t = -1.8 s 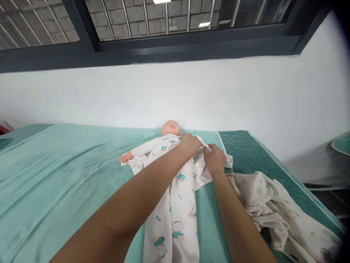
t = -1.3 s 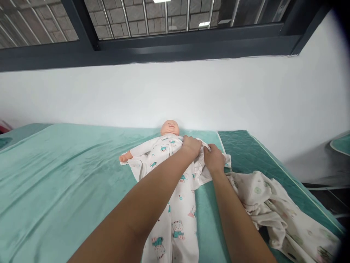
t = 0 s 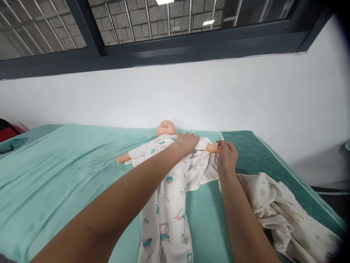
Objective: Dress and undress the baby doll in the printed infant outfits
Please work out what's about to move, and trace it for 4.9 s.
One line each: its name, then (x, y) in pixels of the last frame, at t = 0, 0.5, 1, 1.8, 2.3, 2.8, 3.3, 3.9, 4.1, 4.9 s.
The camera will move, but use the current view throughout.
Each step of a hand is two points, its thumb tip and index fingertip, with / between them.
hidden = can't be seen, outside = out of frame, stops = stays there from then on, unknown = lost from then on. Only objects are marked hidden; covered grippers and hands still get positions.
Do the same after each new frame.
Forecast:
baby doll with white cloth body: (167, 146) (165, 157) stops
white baby pants with teal print: (166, 201) (168, 200) (171, 198) (171, 209) (173, 209) (175, 209) (175, 190) (173, 202) stops
white baby shirt with teal print: (202, 167) (197, 174) stops
left hand: (190, 148)/(196, 141) (169, 142)/(170, 138) (159, 149)/(160, 147) (155, 151)/(156, 161) (147, 162)/(150, 166) (150, 182)/(150, 179) (159, 172)/(155, 164) (151, 198)/(151, 194) stops
right hand: (222, 143)/(219, 141) (184, 147)/(184, 141) (176, 153)/(177, 143) (186, 158)/(188, 170) (184, 170)/(191, 180) (181, 181)/(191, 187) (181, 173)/(188, 165) (180, 199)/(191, 207) (179, 199)/(184, 199) (174, 231)/(178, 215)

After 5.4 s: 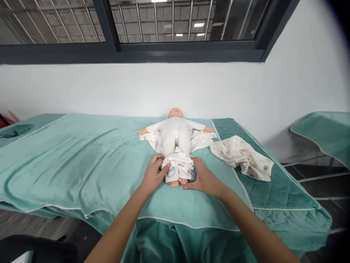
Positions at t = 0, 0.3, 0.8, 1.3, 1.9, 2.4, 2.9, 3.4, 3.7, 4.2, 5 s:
baby doll with white cloth body: (176, 131) (176, 131) (176, 131) (176, 131) (176, 131) (174, 131) (173, 130) (173, 127) (136, 125) (127, 127) (116, 125)
white baby pants with teal print: (178, 167) (178, 166) (181, 168) (177, 177) (180, 171) (155, 162) (148, 174) (148, 174) (148, 174) (148, 174) (178, 150)
left hand: (168, 163)/(167, 168) (170, 161)/(164, 170) (178, 188)/(174, 168) (168, 187)/(170, 174) (135, 163)/(133, 145) (126, 99)/(121, 97) (164, 138)/(160, 136) (161, 125)/(166, 129) (127, 128)/(131, 131) (114, 133)/(112, 135) (168, 138)/(167, 127)
right hand: (184, 187)/(185, 160) (182, 176)/(187, 168) (182, 182)/(187, 164) (182, 181)/(185, 173) (181, 156)/(213, 163) (131, 106)/(148, 119) (171, 127)/(174, 119) (170, 113)/(179, 113) (141, 113)/(149, 111) (144, 118)/(151, 118) (167, 134)/(168, 137)

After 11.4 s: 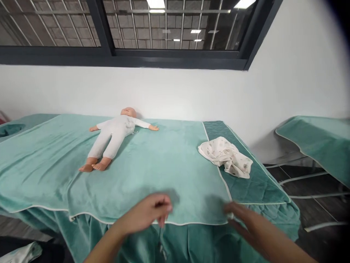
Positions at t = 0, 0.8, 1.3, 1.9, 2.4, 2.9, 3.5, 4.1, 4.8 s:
cream baby shirt with faint print: (218, 150) (192, 142) (176, 147) (171, 147) (179, 148) (179, 147) (169, 142) (163, 161) (173, 158)
cream baby pants with faint print: (231, 158) (201, 144) (187, 145) (198, 145) (241, 156) (238, 165) stops
left hand: (172, 207)/(169, 216) (185, 152)/(182, 140) (170, 142)/(174, 139) (161, 141)/(168, 139) (163, 140)/(167, 138) (171, 133)/(171, 136) (138, 123)/(142, 120) (135, 132)/(139, 132) (147, 132)/(143, 135)

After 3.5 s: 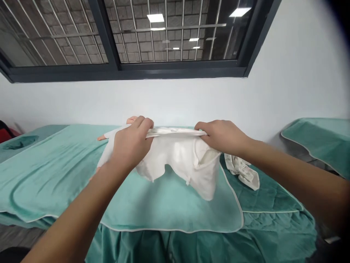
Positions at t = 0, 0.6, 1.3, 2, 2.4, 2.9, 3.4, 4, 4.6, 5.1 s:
cream baby shirt with faint print: (178, 153) (174, 172) (180, 166) (179, 167) (178, 156) (178, 153) (178, 157) (177, 157) (174, 157) (177, 155)
left hand: (147, 135)/(150, 132) (146, 144)/(149, 143) (153, 141)/(149, 144) (169, 151)/(168, 145) (169, 144)/(165, 138) (170, 143)/(166, 136) (170, 144)/(166, 140) (168, 145)/(167, 145) (144, 161)/(142, 157) (153, 161)/(155, 159)
right hand: (204, 135)/(198, 134) (210, 141)/(212, 148) (204, 141)/(204, 141) (185, 152)/(188, 147) (185, 145)/(185, 138) (186, 143)/(187, 135) (181, 146)/(185, 140) (182, 148)/(180, 147) (182, 149)/(180, 147) (161, 144)/(164, 141)

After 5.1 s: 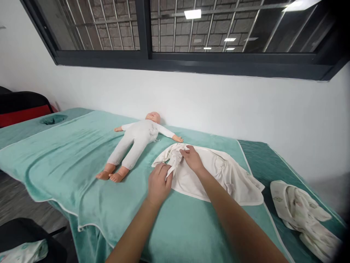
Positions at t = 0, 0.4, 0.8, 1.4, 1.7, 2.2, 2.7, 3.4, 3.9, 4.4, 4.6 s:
left hand: (171, 171)/(174, 169) (162, 164)/(161, 159) (150, 157)/(157, 152) (164, 158)/(164, 154) (184, 187)/(186, 175) (182, 184)/(184, 184) (190, 191)/(190, 188) (172, 176)/(173, 176) stops
right hand: (182, 149)/(185, 146) (182, 155)/(183, 147) (188, 152)/(188, 148) (187, 151)/(188, 146) (191, 153)/(190, 148) (196, 154)/(195, 150) (195, 152)/(195, 150) (178, 157)/(177, 150) (180, 154)/(180, 147) (184, 191)/(182, 172) (211, 208)/(200, 188)

